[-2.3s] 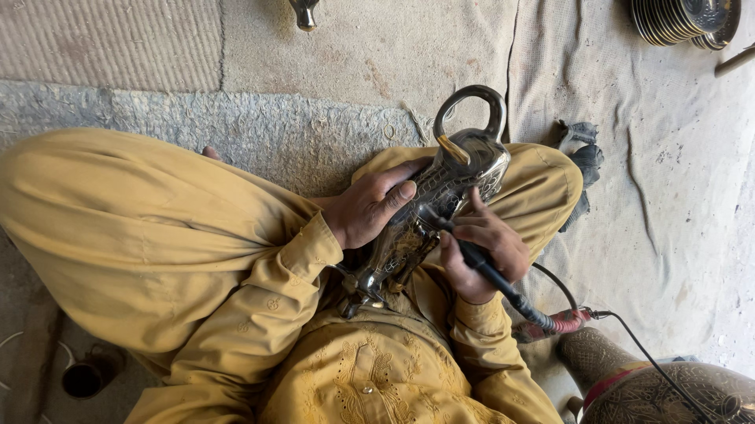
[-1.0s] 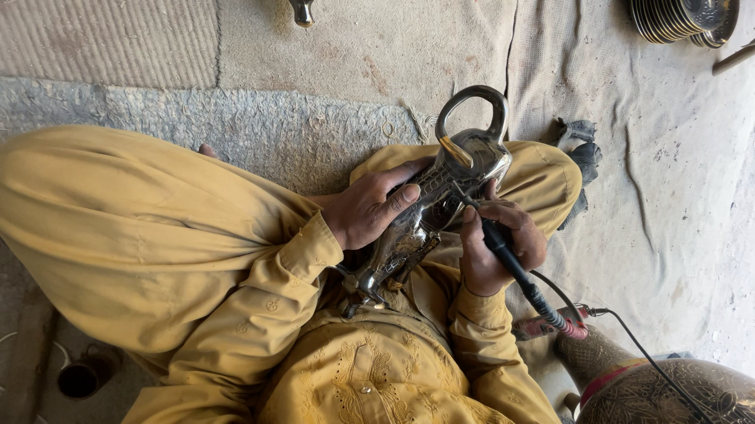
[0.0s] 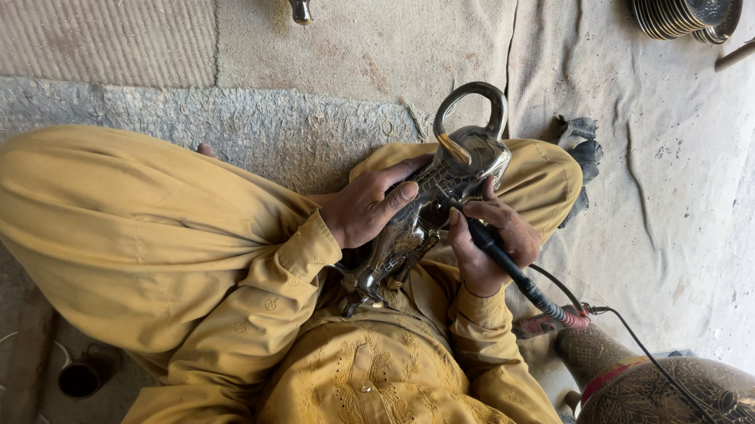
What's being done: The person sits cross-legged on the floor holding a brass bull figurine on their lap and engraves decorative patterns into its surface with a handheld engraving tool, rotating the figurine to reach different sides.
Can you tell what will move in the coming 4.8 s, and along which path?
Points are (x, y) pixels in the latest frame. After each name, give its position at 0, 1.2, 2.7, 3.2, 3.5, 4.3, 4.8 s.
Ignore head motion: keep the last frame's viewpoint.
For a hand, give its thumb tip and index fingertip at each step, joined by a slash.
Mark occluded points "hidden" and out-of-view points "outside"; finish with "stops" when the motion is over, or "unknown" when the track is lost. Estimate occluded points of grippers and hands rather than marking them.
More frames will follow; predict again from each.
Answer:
black handheld engraving tool: (487, 243) (489, 246) (483, 253) (476, 244) stops
left hand: (416, 189)/(430, 156) (416, 188)/(429, 157) (412, 176)/(429, 146) (409, 174)/(429, 144) (409, 173)/(429, 147) (409, 171)/(427, 147) (403, 164)/(428, 150)
right hand: (458, 207)/(468, 206) (460, 215)/(467, 215) (451, 227)/(461, 228) (443, 213)/(454, 214) (443, 220)/(452, 220) (438, 226)/(447, 221) (445, 220)/(456, 221)

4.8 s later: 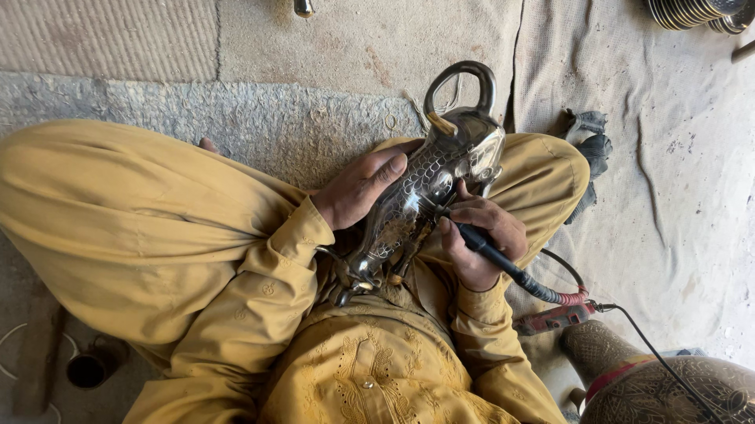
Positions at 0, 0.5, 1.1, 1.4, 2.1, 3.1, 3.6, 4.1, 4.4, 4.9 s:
engraved brass bull figurine: (420, 191) (419, 188) (420, 187) (420, 188) (420, 188) (420, 189) (413, 188) (425, 188) (438, 187) (436, 182)
black handheld engraving tool: (477, 241) (471, 237) (477, 237) (478, 240) (485, 240) (471, 238) (498, 242) (513, 254) (512, 230) (513, 206)
left hand: (402, 158)/(429, 145) (399, 156)/(428, 147) (400, 153)/(429, 146) (399, 154)/(429, 147) (400, 151)/(428, 144) (401, 154)/(432, 148) (389, 145)/(424, 146) (391, 159)/(416, 153) (424, 194)/(429, 150) (424, 190)/(430, 144)
right hand: (445, 216)/(456, 217) (439, 211)/(449, 210) (445, 211)/(454, 211) (446, 216)/(453, 215) (455, 213)/(460, 216) (436, 210)/(448, 210) (469, 215)/(482, 216) (485, 225)/(498, 222) (489, 194)/(498, 199) (489, 173)/(497, 175)

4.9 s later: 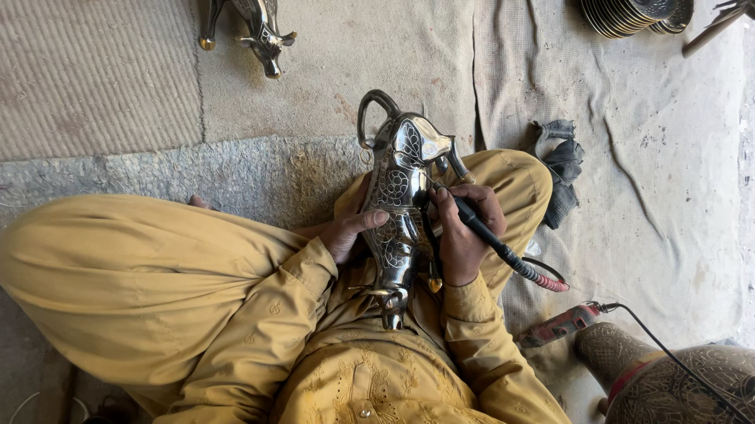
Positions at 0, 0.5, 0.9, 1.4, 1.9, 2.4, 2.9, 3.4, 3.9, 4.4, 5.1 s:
black handheld engraving tool: (472, 219) (469, 218) (466, 226) (458, 231) (467, 230) (475, 232) (459, 229) (463, 229) (466, 232) (470, 232) (464, 227)
right hand: (445, 192)/(453, 193) (440, 192)/(447, 195) (435, 204)/(443, 205) (424, 211)/(432, 211) (436, 209)/(443, 213) (447, 216)/(452, 217) (425, 212)/(433, 213) (429, 210)/(439, 213) (432, 212)/(440, 216) (439, 213)/(446, 216) (431, 208)/(441, 209)

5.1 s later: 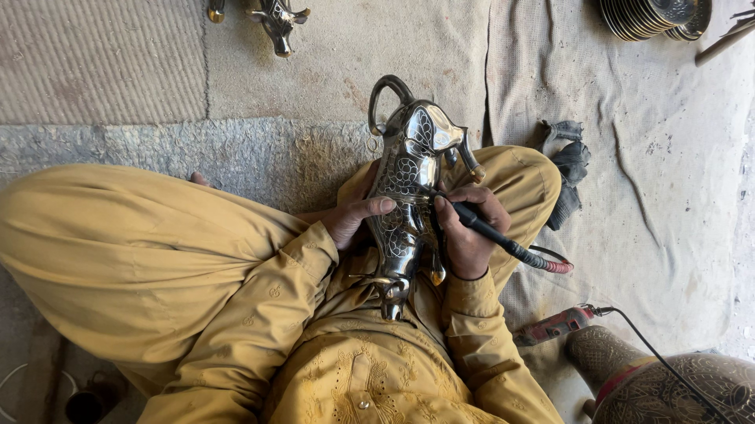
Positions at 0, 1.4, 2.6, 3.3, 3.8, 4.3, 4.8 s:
engraved brass bull figurine: (406, 194) (405, 194) (373, 191) (387, 211) stops
black handheld engraving tool: (473, 220) (482, 224) (507, 279) (450, 267) (450, 263) (449, 263) (447, 257)
left hand: (392, 205)/(401, 167) (392, 203)/(401, 165) (345, 206)/(383, 167) (366, 205)/(399, 181) stops
right hand: (441, 199)/(451, 200) (453, 201)/(460, 204) (466, 252)/(487, 252) (413, 246)/(424, 247) (411, 239)/(424, 242) (410, 238)/(422, 239) (407, 237)/(420, 234)

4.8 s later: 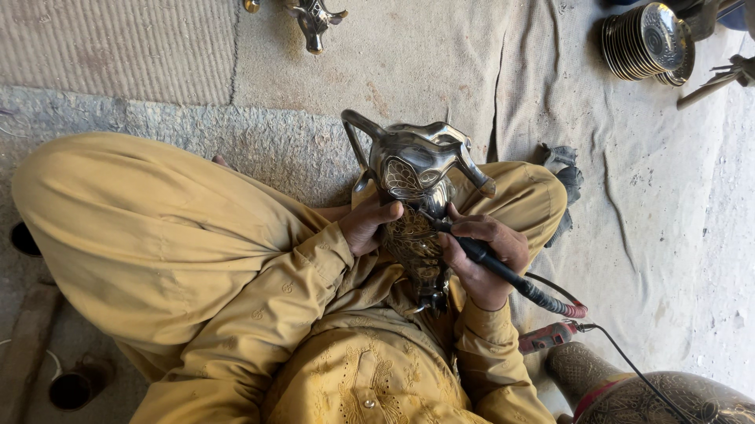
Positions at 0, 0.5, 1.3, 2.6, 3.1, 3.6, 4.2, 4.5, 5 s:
engraved brass bull figurine: (416, 207) (416, 208) (418, 208) (422, 209) (422, 208) (422, 209) (422, 210) (424, 208) (419, 225)
black handheld engraving tool: (481, 253) (487, 250) (488, 257) (483, 259) (484, 252) (485, 252) (493, 257) (532, 274) (517, 245)
left hand: (401, 203)/(426, 187) (401, 203)/(426, 186) (401, 203)/(425, 185) (400, 189)/(427, 180) (399, 191)/(426, 181) (399, 191)/(426, 181) (402, 190)/(428, 182) (413, 178)/(428, 182) (432, 173)/(444, 170)
right hand: (443, 233)/(456, 230) (452, 229)/(467, 227) (452, 235)/(462, 237) (451, 230)/(461, 235) (451, 225)/(461, 229) (452, 225)/(462, 228) (461, 228)/(472, 233) (499, 246)/(517, 250) (489, 227)/(502, 228)

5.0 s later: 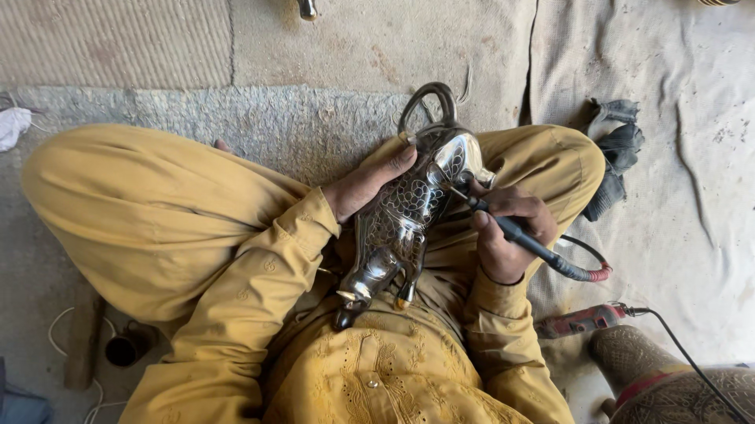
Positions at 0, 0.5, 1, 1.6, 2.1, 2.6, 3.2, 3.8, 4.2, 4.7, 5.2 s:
engraved brass bull figurine: (407, 207) (417, 203) (417, 205) (421, 202) (422, 203) (415, 204) (411, 205) stops
black handheld engraving tool: (513, 231) (519, 239) (504, 244) (509, 246) (503, 244) (492, 240) (484, 239) (476, 244) (475, 244) (472, 246) (468, 246)
left hand: (415, 150)/(438, 143) (436, 122)/(467, 122) (429, 125)/(460, 123) (431, 127)/(457, 126) (431, 126)/(458, 125) (427, 126)/(457, 126) (425, 129)/(457, 126) (421, 131)/(454, 128) stops
right hand: (480, 210)/(496, 210) (491, 220)/(504, 220) (475, 221)/(486, 221) (477, 219)/(487, 224) (471, 218)/(482, 220) (461, 218)/(474, 217) (455, 216)/(469, 212) (447, 212)/(462, 215) (445, 214)/(459, 217) (440, 218)/(450, 219) (435, 221)/(444, 218)

